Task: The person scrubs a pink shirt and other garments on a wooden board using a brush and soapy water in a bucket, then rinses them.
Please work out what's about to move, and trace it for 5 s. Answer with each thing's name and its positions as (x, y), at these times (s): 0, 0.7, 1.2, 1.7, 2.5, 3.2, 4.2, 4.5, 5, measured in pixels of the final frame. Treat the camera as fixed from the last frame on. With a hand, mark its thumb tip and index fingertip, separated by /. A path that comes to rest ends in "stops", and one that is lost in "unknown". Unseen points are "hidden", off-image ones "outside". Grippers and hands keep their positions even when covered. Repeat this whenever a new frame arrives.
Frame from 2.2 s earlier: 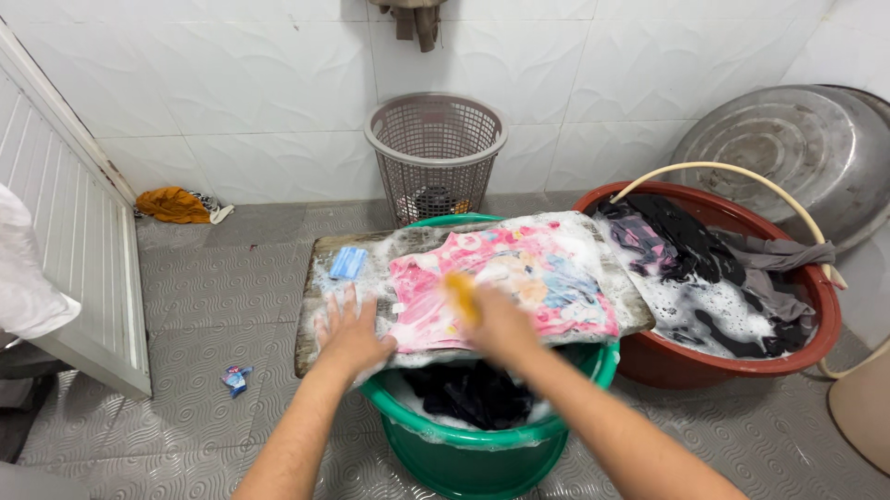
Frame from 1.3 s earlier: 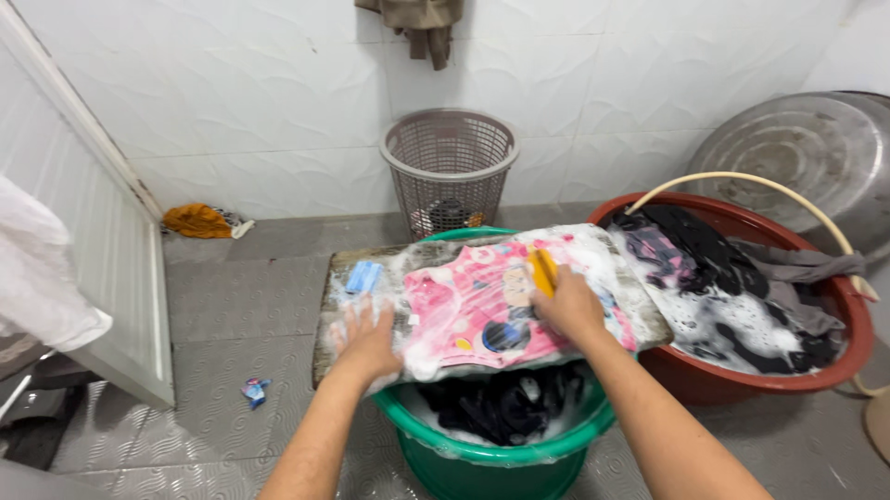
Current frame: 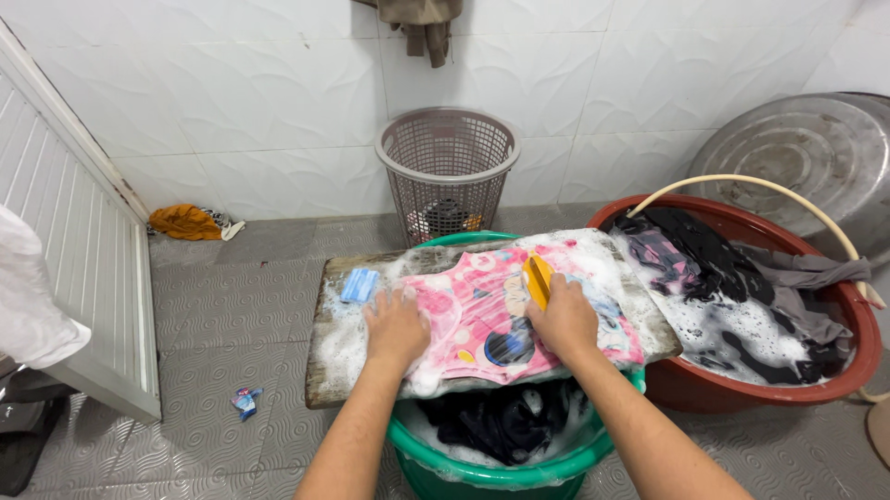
yellow scrub brush: (538, 281) (440, 281) (433, 288) (468, 289) (514, 277) (585, 262) (591, 274) (517, 300) (526, 283)
pink cartoon-print shirt: (503, 312) (524, 308) (527, 306) (523, 306) (498, 315) (513, 312) (512, 309) (507, 302) (502, 313)
left hand: (424, 317)/(411, 291) (425, 314)/(413, 294) (425, 314)/(413, 299) (425, 315)/(416, 293) (408, 310)/(394, 290) (446, 319)/(431, 293) (472, 329)/(462, 298) (467, 333)/(457, 302) (463, 335)/(448, 302)
right hand: (530, 304)/(554, 284) (440, 296)/(459, 278) (439, 309)/(449, 282) (463, 317)/(482, 289) (512, 300)/(527, 276) (563, 281)/(588, 262) (575, 292)/(600, 277) (513, 315)/(522, 298) (520, 302)/(531, 284)

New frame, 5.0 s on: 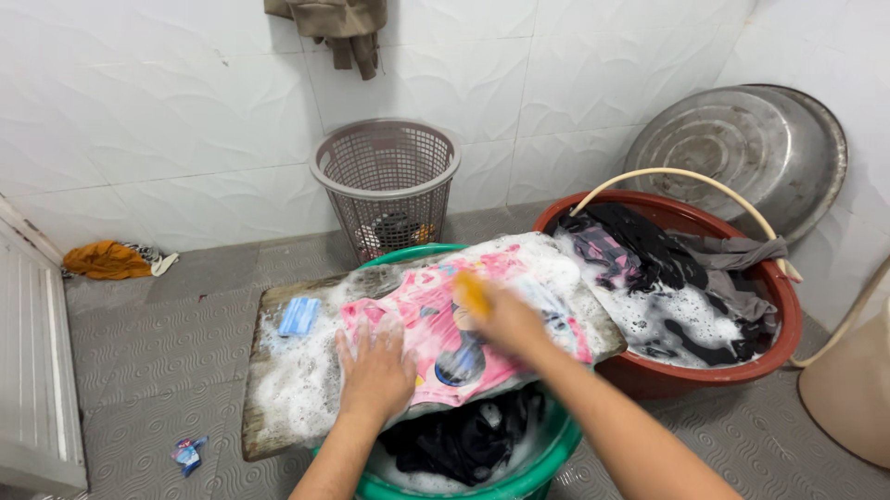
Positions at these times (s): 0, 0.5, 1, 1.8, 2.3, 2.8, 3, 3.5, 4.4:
yellow scrub brush: (473, 293) (478, 267) (457, 272) (491, 263) (492, 280) (492, 280) (487, 271) (417, 303) (479, 275)
pink cartoon-print shirt: (452, 326) (450, 318) (459, 327) (461, 329) (478, 330) (478, 330) (459, 324) (470, 315) (468, 325)
left hand: (412, 355)/(395, 321) (411, 351)/(393, 319) (415, 349)/(396, 316) (429, 335)/(407, 283) (450, 342)/(434, 284) (445, 338)/(432, 289) (427, 338)/(409, 300) (415, 334)/(399, 305) (390, 321)/(387, 310)
right hand: (468, 314)/(478, 293) (458, 294)/(473, 276) (452, 291)/(463, 273) (445, 288)/(473, 244) (402, 325)/(400, 296) (423, 296)/(426, 281) (482, 277)/(505, 259) (412, 325)/(434, 304) (473, 293)/(488, 278)

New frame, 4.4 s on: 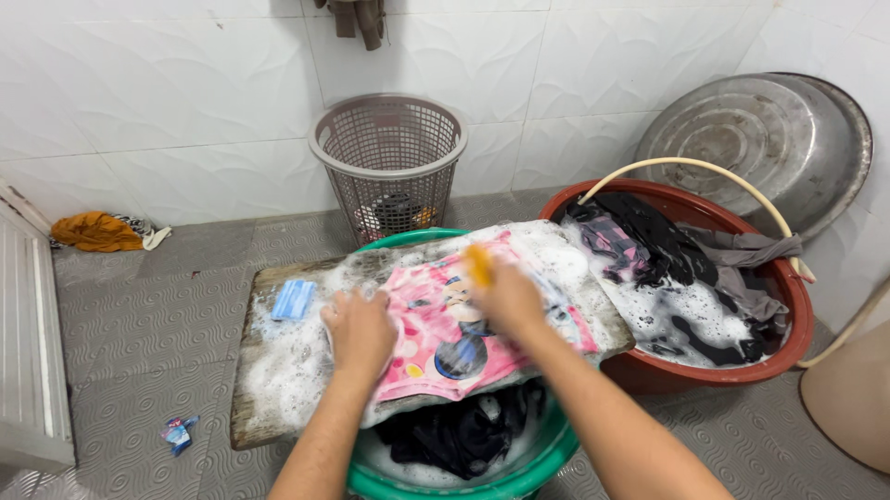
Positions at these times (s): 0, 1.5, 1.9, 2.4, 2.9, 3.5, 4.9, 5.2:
yellow scrub brush: (480, 267) (460, 370) (497, 349) (606, 308) (637, 331) stops
pink cartoon-print shirt: (466, 319) (459, 309) (455, 322) (471, 332) (462, 364) (448, 367) (488, 424) (483, 447)
left hand: (383, 312)/(381, 300) (421, 383)/(406, 342) (450, 424)/(453, 379) (440, 378)/(432, 376) (506, 450)/(496, 443) (372, 327)/(360, 288) (487, 433)/(504, 399) (489, 433)/(496, 427)
right hand: (472, 285)/(489, 270) (455, 391)/(465, 346) (485, 357)/(502, 342) (579, 317)/(612, 303) (533, 370)/(563, 343) (531, 357)/(546, 350) (556, 331)/(542, 320) (546, 337)/(535, 324)

